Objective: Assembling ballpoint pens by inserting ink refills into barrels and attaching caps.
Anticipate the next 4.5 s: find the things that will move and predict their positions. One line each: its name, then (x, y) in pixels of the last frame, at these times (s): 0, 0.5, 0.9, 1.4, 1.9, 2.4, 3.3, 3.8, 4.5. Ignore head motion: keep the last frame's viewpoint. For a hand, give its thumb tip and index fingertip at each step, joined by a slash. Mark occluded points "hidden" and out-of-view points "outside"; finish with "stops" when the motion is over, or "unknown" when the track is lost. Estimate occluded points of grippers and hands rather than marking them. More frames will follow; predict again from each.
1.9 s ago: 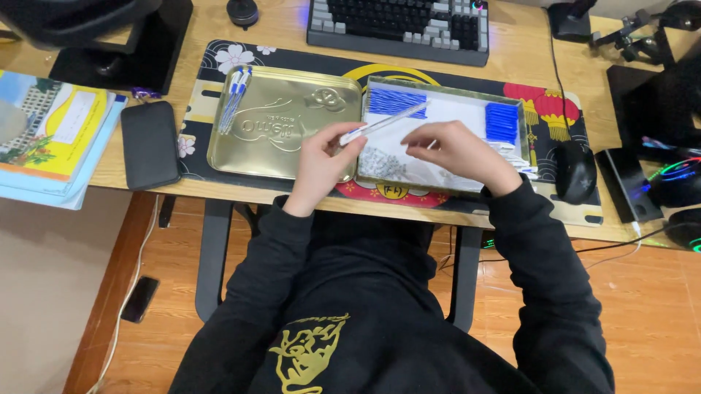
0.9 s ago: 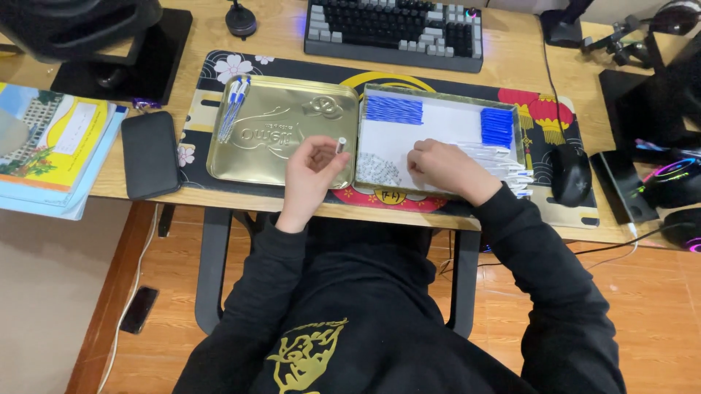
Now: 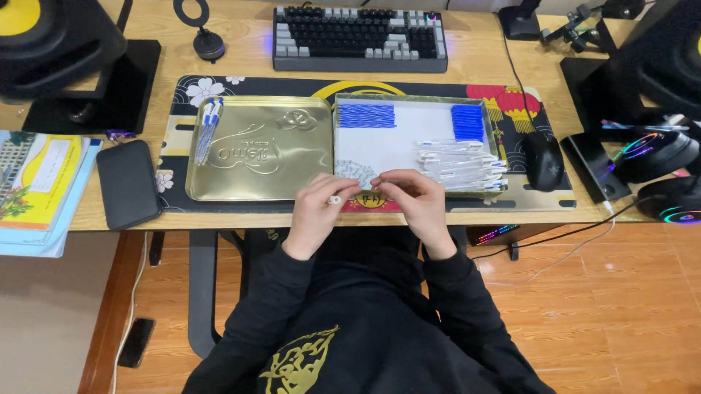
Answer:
clear pen barrel with white clip: (337, 199) (346, 187) (363, 188) (359, 189) (333, 174) (315, 166) (326, 169) (343, 177) (341, 174)
thin blue ink refill: hidden hidden hidden hidden hidden hidden (381, 111) (408, 128) (398, 131)
left hand: (356, 189)/(359, 186) (343, 192)/(346, 156) (361, 198)/(364, 169) (359, 196)/(359, 185) (338, 181)/(335, 172) (321, 172)/(316, 163) (329, 177)/(324, 168) (344, 185)/(342, 174) (339, 181)/(339, 172)
right hand: (377, 186)/(378, 175) (378, 187)/(375, 183) (386, 186)/(386, 179) (384, 185)/(384, 178) (371, 132)/(368, 130) (371, 129)/(376, 128) (389, 132)/(380, 122) (402, 130)/(400, 122) (400, 133)/(403, 118)

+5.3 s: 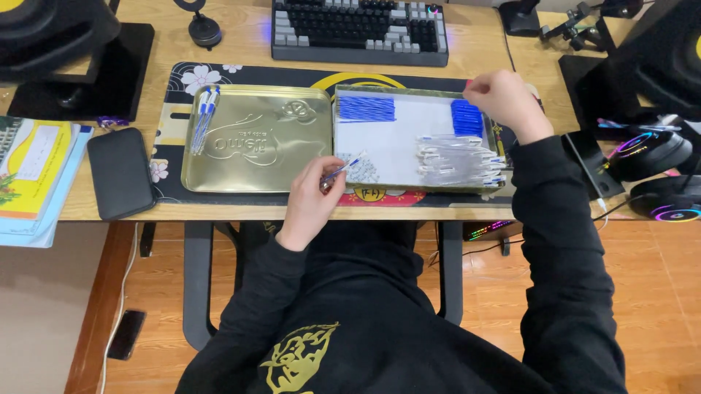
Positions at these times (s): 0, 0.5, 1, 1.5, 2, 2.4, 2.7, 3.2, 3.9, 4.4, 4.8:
clear pen barrel with white clip: (341, 171) (340, 170) (341, 170) (341, 171) (340, 169) (357, 185) (356, 187) (360, 187) (375, 186) stops
blue pen plunger cap: hidden hidden hidden hidden (466, 100) (379, 176) (377, 179) (415, 163) (412, 173) stops
left hand: (343, 176)/(344, 164) (342, 175)/(341, 165) (343, 176)/(342, 166) (344, 175)/(342, 166) (344, 177)/(344, 164) (370, 191)/(368, 181) (369, 190)/(368, 186) (369, 190)/(370, 179) stops
right hand: (468, 93)/(466, 101) (450, 128)/(449, 126) (450, 127)/(458, 121) (456, 118)/(463, 113) (453, 103)/(452, 101) (395, 163)/(386, 162) (374, 182)/(373, 171) (404, 171)/(410, 156) (398, 175)/(398, 171) (405, 175)/(414, 159) (408, 174)/(412, 160)

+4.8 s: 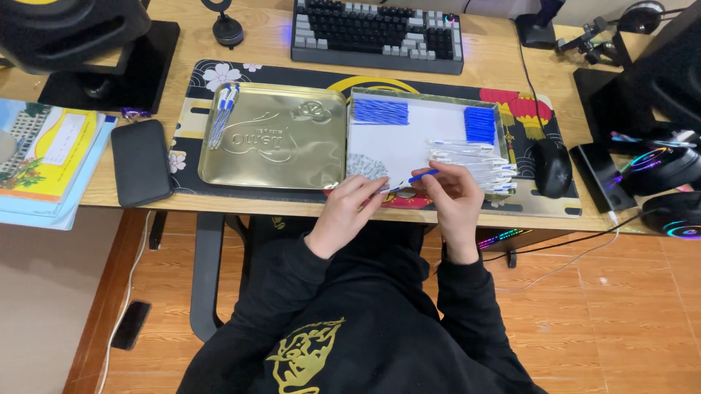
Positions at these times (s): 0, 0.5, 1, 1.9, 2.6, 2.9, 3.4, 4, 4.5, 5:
clear pen barrel with white clip: (390, 188) (390, 187) (388, 165) (388, 167) (376, 170) (372, 174) (370, 167) (247, 103) (233, 101) (235, 101)
blue pen plunger cap: (423, 175) (408, 179) (396, 164) (396, 166) (393, 169) (389, 172) (390, 162) (258, 90) (244, 86) hidden
left hand: (383, 194)/(389, 180) (382, 194)/(389, 179) (364, 176)/(364, 166) (365, 176)/(366, 168) (361, 178)/(363, 170) (363, 177)/(363, 160) (356, 173)/(359, 165) (247, 120)/(245, 111) (237, 118)/(237, 115) (238, 110)/(233, 111)
right hand: (422, 176)/(427, 162) (408, 180)/(403, 170) (406, 185)/(400, 162) (408, 191)/(403, 164) (409, 191)/(405, 162) (401, 193)/(394, 169) (413, 188)/(407, 164) (424, 183)/(411, 173) (434, 182)/(422, 173) (488, 174)/(489, 159)

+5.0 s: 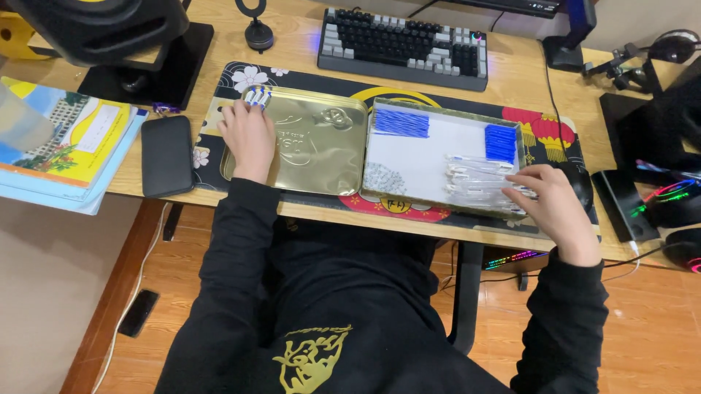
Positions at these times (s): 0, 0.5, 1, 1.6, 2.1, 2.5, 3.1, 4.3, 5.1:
clear pen barrel with white clip: hidden hidden hidden (485, 160) (478, 158) (402, 156) (341, 157) (379, 180) (373, 180)
left hand: (262, 113)/(257, 114) (266, 116)/(259, 114) (265, 116)/(258, 110) (266, 118)/(263, 112) (265, 118)/(263, 111) (400, 166)/(399, 150) (347, 168)/(345, 139) (377, 188)/(382, 176) (376, 185)/(383, 173)
right hand: (506, 194)/(507, 179) (505, 195)/(503, 189) (523, 189)/(522, 184) (516, 153)/(515, 151) (484, 157)/(481, 154) (419, 169)/(411, 157) (381, 168)/(382, 165) (399, 175)/(396, 169) (395, 174)/(391, 171)

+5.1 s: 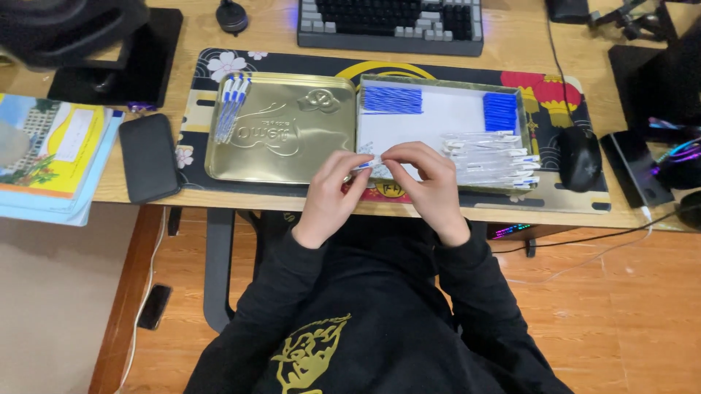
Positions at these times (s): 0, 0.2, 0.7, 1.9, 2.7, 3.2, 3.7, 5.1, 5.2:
clear pen barrel with white clip: (365, 166) (361, 166) (348, 159) (338, 155) (353, 163) (367, 160) (374, 165) (358, 163) (358, 161)
thin blue ink refill: hidden hidden hidden (380, 125) (425, 150) (461, 123) (439, 135) hidden hidden
left hand: (368, 171)/(374, 158) (366, 171)/(371, 158) (353, 164)/(357, 151) (344, 159)/(344, 147) (357, 169)/(360, 155) (368, 166)/(374, 153) (375, 171)/(381, 158) (365, 167)/(368, 156) (363, 167)/(367, 154)
right hand: (387, 159)/(382, 156) (383, 158)/(380, 155) (376, 145)/(366, 117) (390, 121)/(393, 119) (428, 133)/(412, 124) (453, 128)/(448, 117) (441, 134)/(439, 128) (463, 103)/(459, 95) (485, 90)/(487, 96)

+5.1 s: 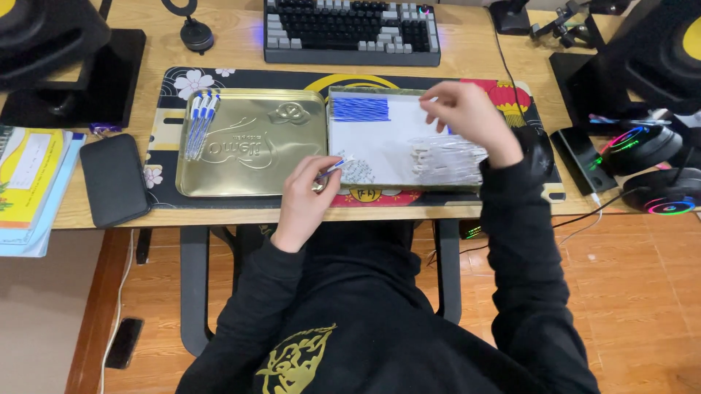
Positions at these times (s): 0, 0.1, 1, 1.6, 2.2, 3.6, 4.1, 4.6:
clear pen barrel with white clip: (332, 169) (332, 167) (335, 170) (330, 180) (355, 201) (351, 197) (352, 198) (356, 182)
blue pen plunger cap: hidden hidden (457, 104) (452, 91) (384, 192) (372, 190) (367, 193) (381, 183)
left hand: (339, 172)/(341, 161) (337, 172)/(340, 159) (338, 175)/(342, 164) (335, 180)/(343, 152) (373, 202)/(373, 192) (367, 196)/(367, 189) (364, 198)/(365, 188) (353, 187)/(351, 174)
right hand: (426, 107)/(421, 100) (445, 94)/(447, 99) (453, 99)/(464, 101) (451, 80)/(452, 76) (397, 179)/(401, 181) (378, 185)/(385, 184) (368, 190)/(373, 189) (384, 174)/(386, 179)

